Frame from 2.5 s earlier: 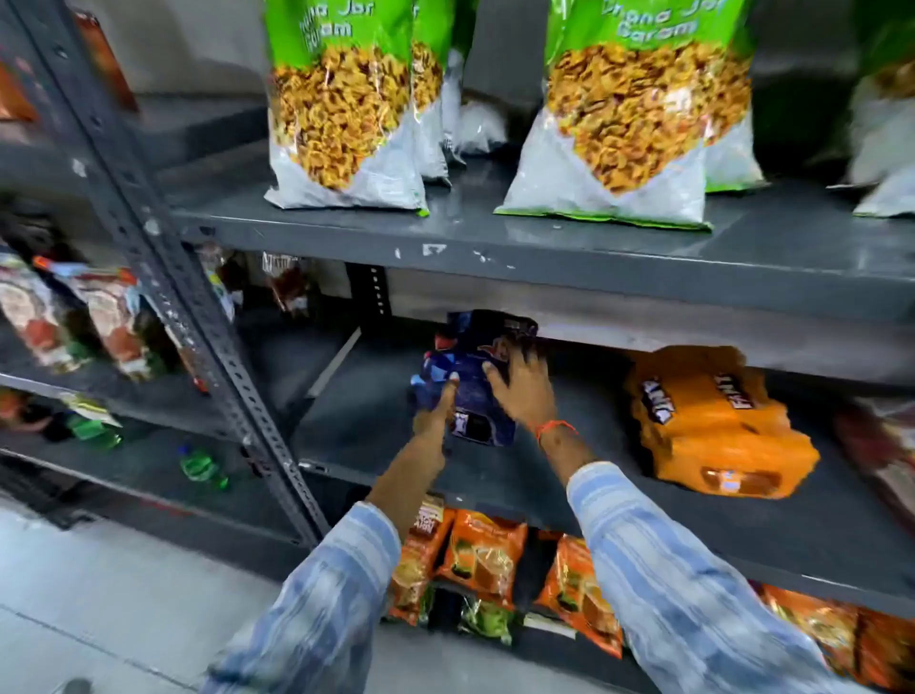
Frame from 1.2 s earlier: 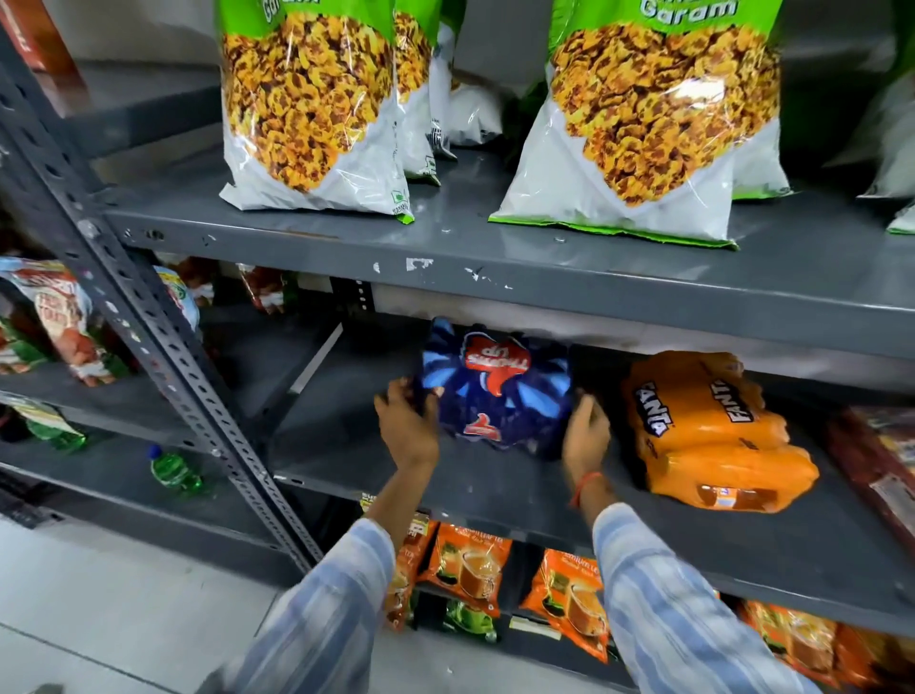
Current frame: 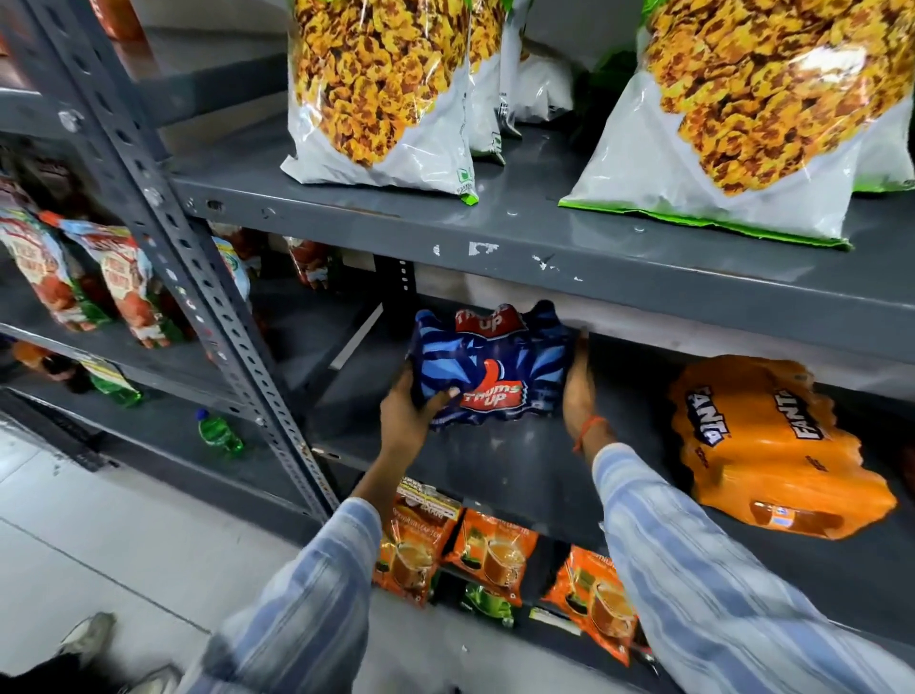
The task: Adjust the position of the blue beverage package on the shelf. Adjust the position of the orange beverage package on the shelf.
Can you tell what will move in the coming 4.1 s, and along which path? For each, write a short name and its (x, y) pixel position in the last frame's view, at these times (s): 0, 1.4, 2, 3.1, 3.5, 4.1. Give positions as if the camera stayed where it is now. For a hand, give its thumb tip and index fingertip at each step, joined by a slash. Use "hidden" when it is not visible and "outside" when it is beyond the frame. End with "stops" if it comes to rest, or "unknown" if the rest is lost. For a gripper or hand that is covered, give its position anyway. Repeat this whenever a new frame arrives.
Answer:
blue Thums Up bottle pack: (490, 365) (421, 406) (364, 394) stops
orange Fanta bottle pack: (775, 446) (775, 446) (775, 446) (782, 447) (750, 439) (758, 455)
left hand: (454, 391)/(425, 367) (353, 411)/(342, 380) (613, 445)/(541, 396) (813, 476)/(734, 393) (725, 428)/(670, 427) (747, 428)/(719, 421)
right hand: (573, 335)/(549, 345) (490, 415)/(494, 398) (676, 398)/(668, 382) (895, 429)/(861, 429) (882, 439)/(833, 435) (770, 540)/(745, 517)

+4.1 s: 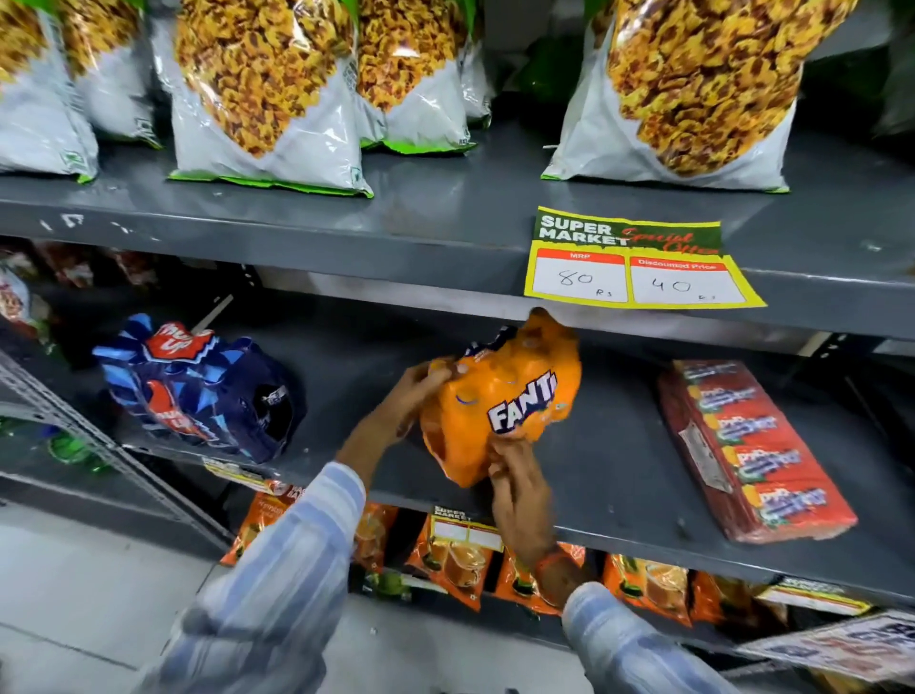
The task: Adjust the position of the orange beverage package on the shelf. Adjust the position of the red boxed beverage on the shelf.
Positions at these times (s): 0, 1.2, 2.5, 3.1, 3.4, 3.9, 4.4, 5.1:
orange Fanta bottle pack: (503, 396) (464, 434) (477, 438) stops
red juice carton pack: (751, 449) (751, 449) (691, 432) (699, 428) (719, 434) (714, 439) (723, 439) (724, 451)
left hand: (463, 370)/(466, 370) (419, 447)/(401, 376) (748, 486)/(693, 482) (805, 473)/(730, 453) (802, 490)/(753, 414) (752, 485)/(678, 447) (731, 429)/(695, 423) (771, 478)/(757, 407)
right hand: (494, 466)/(484, 450) (538, 418)/(548, 409) (761, 462)/(791, 464) (810, 458)/(796, 479) (845, 459)/(827, 462) (854, 417)/(849, 414) (852, 480)/(891, 495) (837, 513)/(834, 500)

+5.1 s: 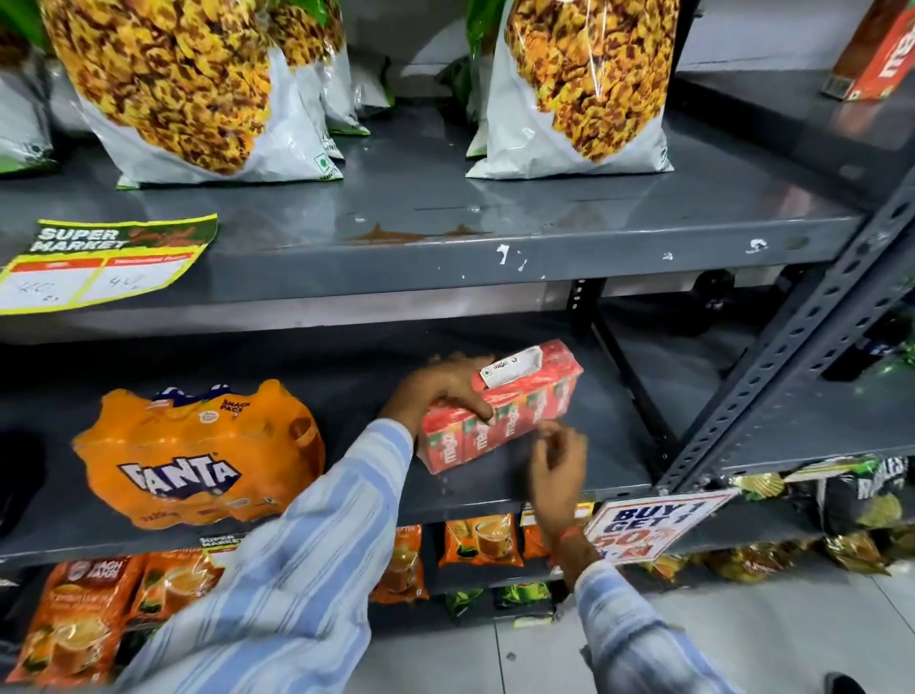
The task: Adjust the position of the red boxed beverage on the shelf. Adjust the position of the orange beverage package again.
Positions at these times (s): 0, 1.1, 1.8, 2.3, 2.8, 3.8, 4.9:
red juice carton pack: (499, 405) (530, 432) (516, 447) (505, 443) (497, 433) (552, 437) (552, 437)
left hand: (490, 420)/(488, 362) (474, 435)/(451, 423) (448, 446)/(433, 427) (439, 446)/(421, 428) (433, 438)/(416, 423) (164, 459)/(45, 440) (49, 465)/outside
right hand: (543, 436)/(543, 426) (612, 414)/(611, 406) (602, 437)/(605, 432) (591, 434)/(595, 429) (582, 429)/(587, 421) (255, 443)/(299, 397) (115, 428)/(152, 384)

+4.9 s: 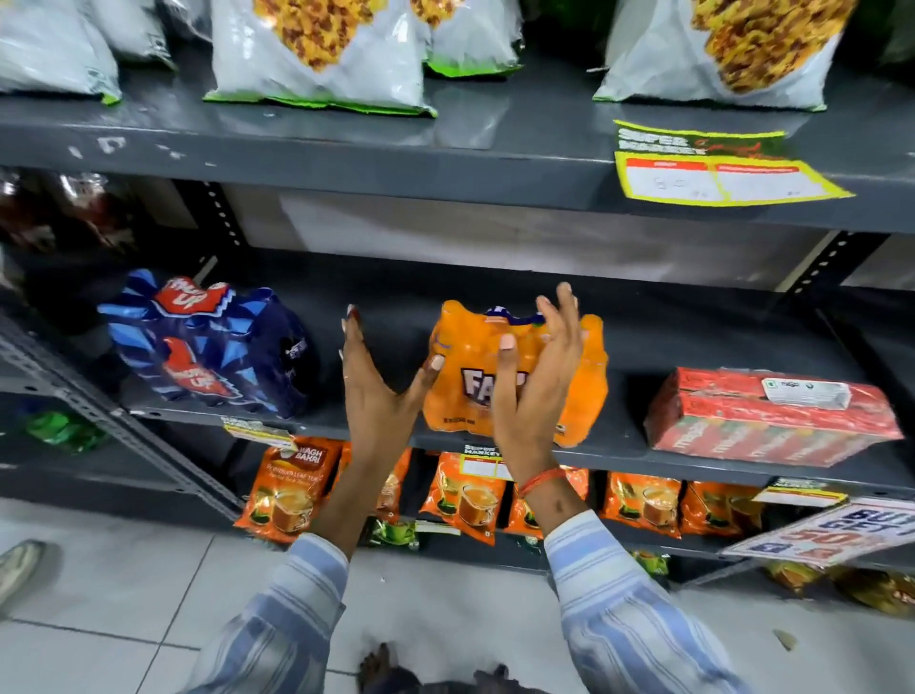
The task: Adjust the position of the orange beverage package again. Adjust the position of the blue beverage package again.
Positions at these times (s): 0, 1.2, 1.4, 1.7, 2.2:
blue Thums Up bottle pack: (209, 346) (336, 357) stops
left hand: (438, 354)/(354, 307) (244, 360)/(194, 333) (240, 357)/(198, 334) (231, 354)/(194, 334) (246, 360)/(197, 337)
right hand: (512, 331)/(533, 297) (299, 359)/(347, 322) stops

